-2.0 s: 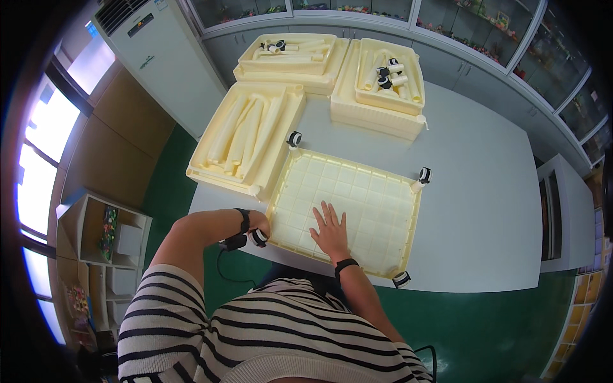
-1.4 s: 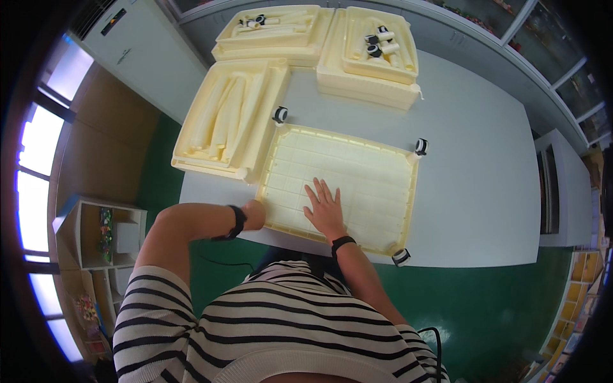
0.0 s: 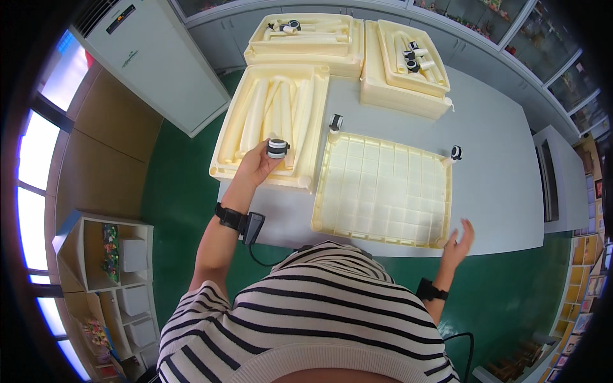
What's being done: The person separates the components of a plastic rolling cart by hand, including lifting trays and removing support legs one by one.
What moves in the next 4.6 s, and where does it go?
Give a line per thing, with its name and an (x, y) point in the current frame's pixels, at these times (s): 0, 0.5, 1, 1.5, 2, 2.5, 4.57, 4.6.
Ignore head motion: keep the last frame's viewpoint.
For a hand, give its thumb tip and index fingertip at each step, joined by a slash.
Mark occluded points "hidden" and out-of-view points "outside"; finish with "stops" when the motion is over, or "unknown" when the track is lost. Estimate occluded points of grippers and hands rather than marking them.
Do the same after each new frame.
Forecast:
black and white caster wheel with stem: (277, 148) (265, 132) (261, 135) stops
left hand: (266, 138)/(277, 141) (264, 122)/(268, 122) (331, 188)/(345, 177) (351, 206)/(360, 190) unknown
right hand: (455, 231)/(463, 221) (453, 239)/(457, 238) (443, 240)/(452, 240) (455, 251)/(464, 237) (445, 237)/(457, 225) (441, 241)/(443, 241) (453, 247)/(452, 246) (452, 247)/(452, 245)

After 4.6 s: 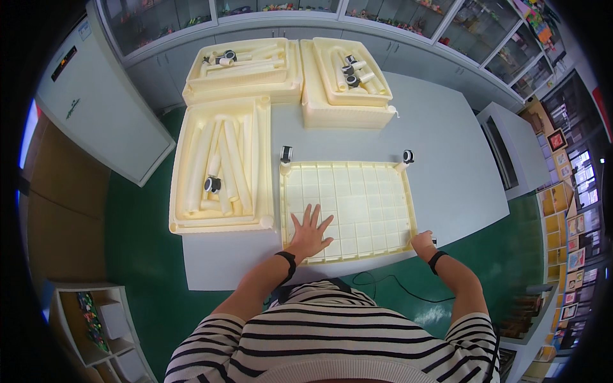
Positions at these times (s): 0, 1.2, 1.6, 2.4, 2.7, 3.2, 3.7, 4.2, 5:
black and white caster wheel with stem: (431, 240) (336, 220) (192, 182) (202, 178) stops
black and white caster wheel with stem: (286, 154) (286, 154) (286, 154) (265, 165) (263, 168) (265, 170) hidden hidden (190, 159)
right hand: (421, 243)/(420, 242) (333, 234)/(333, 194) (344, 225)/(345, 207) (330, 209)/(337, 192) unknown

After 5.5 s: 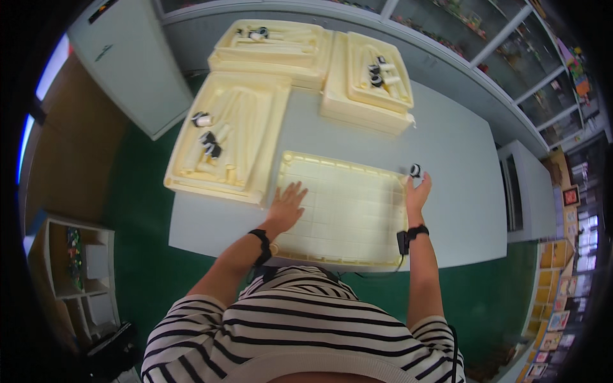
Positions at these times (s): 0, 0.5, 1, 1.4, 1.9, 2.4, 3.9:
black and white caster wheel with stem: (415, 171) (409, 174) (409, 175) (418, 179) hidden hidden (399, 163)
right hand: (405, 178)/(420, 172) (408, 165)/(411, 175) (406, 181)/(412, 183) (410, 183)/(410, 183) (412, 186)/(411, 183) (409, 188)/(410, 187) (401, 166)/(404, 164)

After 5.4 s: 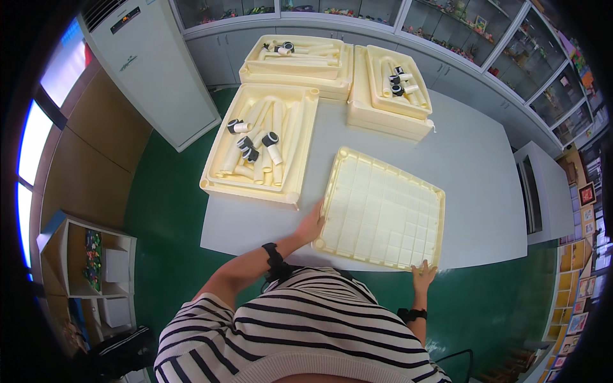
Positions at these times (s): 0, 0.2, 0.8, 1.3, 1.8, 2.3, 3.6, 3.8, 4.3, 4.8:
cream plastic base tray with ribbed underside: (383, 211) (386, 180) (432, 226) (373, 204) (362, 193) (371, 188) (371, 188) (371, 188) (371, 188) hidden
stack of cream trays holding tubes: (262, 142) (262, 142) (262, 142) (262, 142) (262, 142) (262, 142) (259, 190) (251, 198) (272, 194) (357, 197)
left hand: (323, 221)/(321, 203) (346, 191)/(342, 157) (370, 283)/(407, 271) (350, 262)/(368, 265) (292, 237)/(301, 236) (202, 174)/(204, 176) (216, 201)/(225, 198) (205, 218)/(216, 213) (211, 214)/(224, 210) (289, 202)/(301, 203)
right hand: (412, 267)/(427, 259) (410, 252)/(418, 246) (496, 239)/(477, 219) (438, 234)/(431, 227) (400, 234)/(402, 228) (324, 171)/(327, 166) (305, 205)/(308, 200) (297, 211)/(302, 203) (321, 214)/(325, 195) (399, 226)/(399, 207)

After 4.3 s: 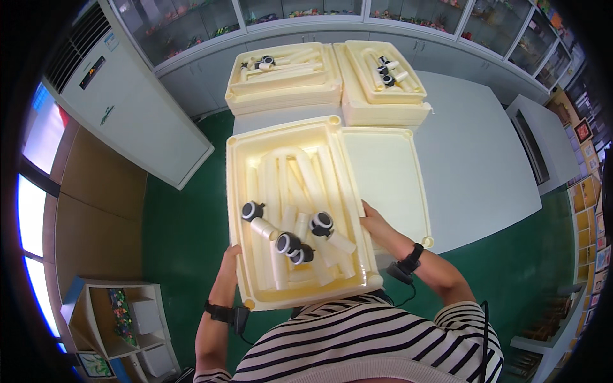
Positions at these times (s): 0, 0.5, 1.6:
stack of cream trays holding tubes: (299, 214) (379, 197) (321, 196)
left hand: (243, 249)/(254, 242) (317, 218)/(328, 216) (278, 219)/(286, 218)
right hand: (350, 222)/(348, 202) (424, 214)/(418, 196) (368, 209)/(364, 201)

